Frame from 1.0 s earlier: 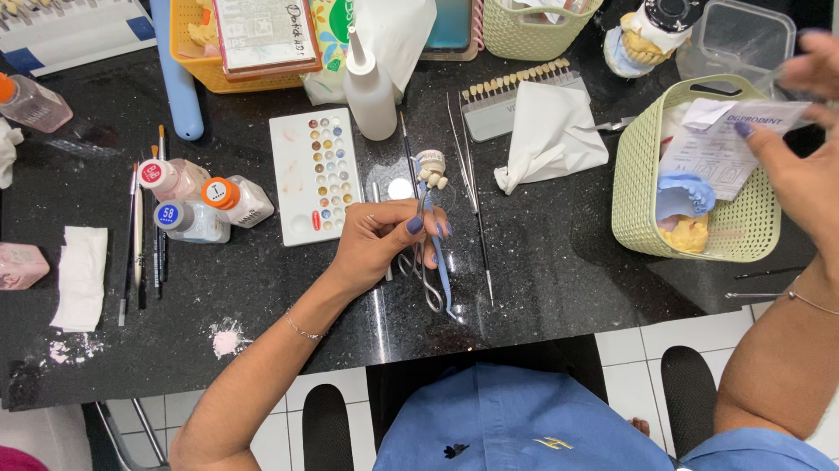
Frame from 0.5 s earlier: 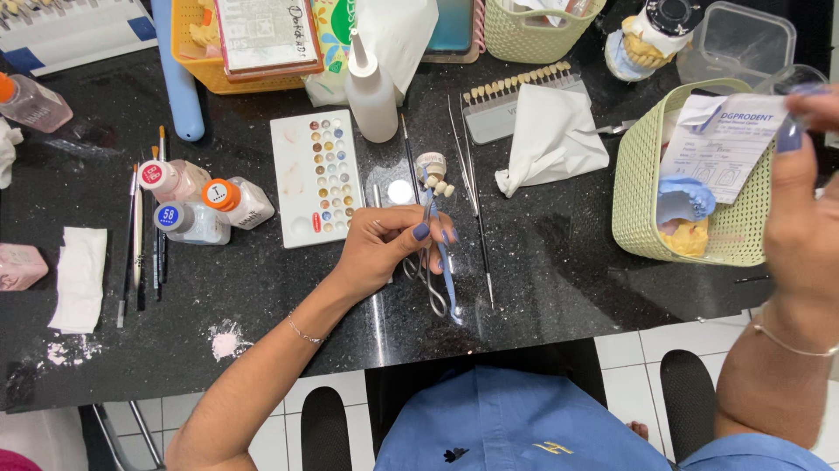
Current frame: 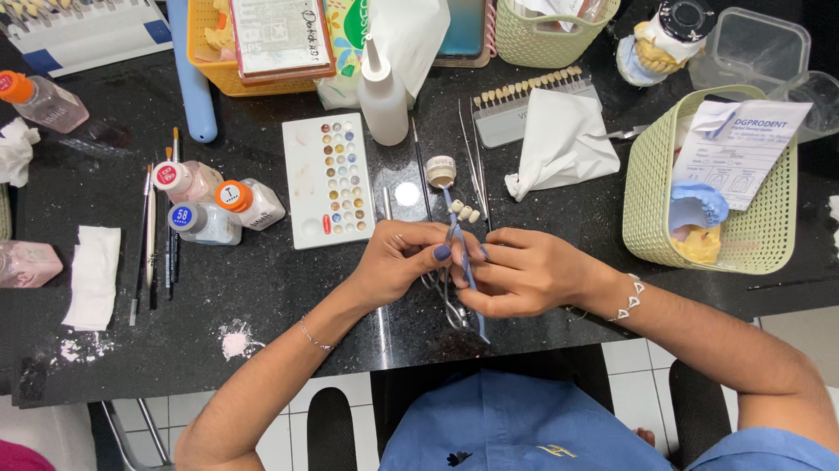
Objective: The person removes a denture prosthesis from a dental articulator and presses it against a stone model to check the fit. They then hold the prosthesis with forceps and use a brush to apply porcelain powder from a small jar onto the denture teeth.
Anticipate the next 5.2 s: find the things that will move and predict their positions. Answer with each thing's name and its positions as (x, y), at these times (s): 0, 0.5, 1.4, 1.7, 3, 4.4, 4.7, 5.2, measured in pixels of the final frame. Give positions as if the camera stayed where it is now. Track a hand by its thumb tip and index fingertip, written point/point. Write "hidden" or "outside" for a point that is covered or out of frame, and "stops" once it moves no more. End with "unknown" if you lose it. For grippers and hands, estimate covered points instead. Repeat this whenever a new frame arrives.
metal forceps clamping a dental bridge: (446, 268) (443, 259) (427, 264) (428, 264) (436, 271) (460, 282) (461, 286) (462, 289)
light blue dental hand instrument: (464, 266) (544, 186) (484, 234) (480, 237) (505, 219) (576, 265) (581, 259) (604, 251)
left hand: (444, 250)/(459, 262) (440, 245)/(457, 248) (427, 249)/(441, 253) (425, 251)/(441, 255) (436, 263)/(449, 262) (459, 273)/(466, 258) stops
right hand: (476, 286)/(468, 287) (549, 250)/(524, 211) (488, 270)/(479, 243) (485, 278)/(473, 250) (503, 249)/(494, 222) (545, 264)/(556, 252) (559, 258)/(558, 243) (587, 253)/(580, 240)

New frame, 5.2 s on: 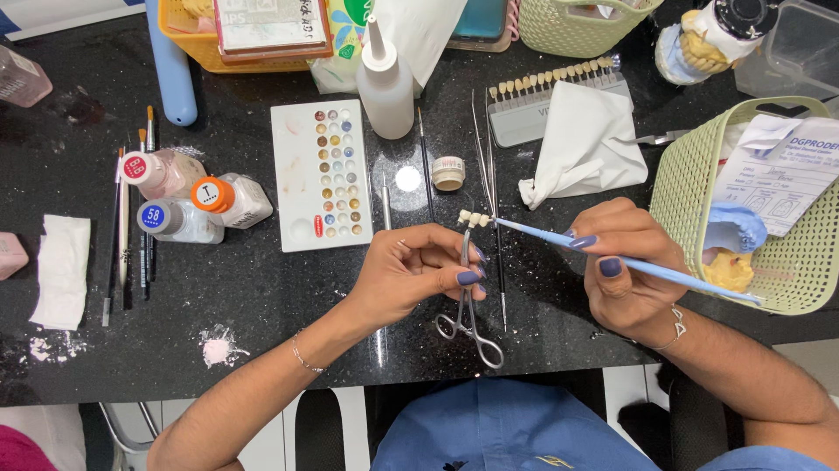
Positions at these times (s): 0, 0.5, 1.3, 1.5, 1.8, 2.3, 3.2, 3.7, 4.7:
metal forceps clamping a dental bridge: (465, 288) (467, 294) (475, 304) (478, 307) (483, 307) (486, 313) (489, 315) (476, 319) (446, 329)
light blue dental hand instrument: (624, 260) (617, 268) (605, 225) (614, 233) (640, 239) (638, 251) (638, 260) (642, 259) (539, 225)
left hand: (462, 271)/(473, 255) (457, 258)/(475, 243) (466, 269)/(490, 258) (472, 274)/(496, 264) (479, 280)/(497, 267) (483, 282)/(494, 271) (484, 284)/(495, 273) unknown
right hand: (605, 261)/(598, 246) (597, 264)/(610, 250) (611, 232)/(600, 224) (625, 242)/(605, 227) (654, 249)/(630, 232) (650, 260)/(630, 241) (642, 269)/(628, 249) (647, 268)/(632, 248) (518, 224)/(522, 213)

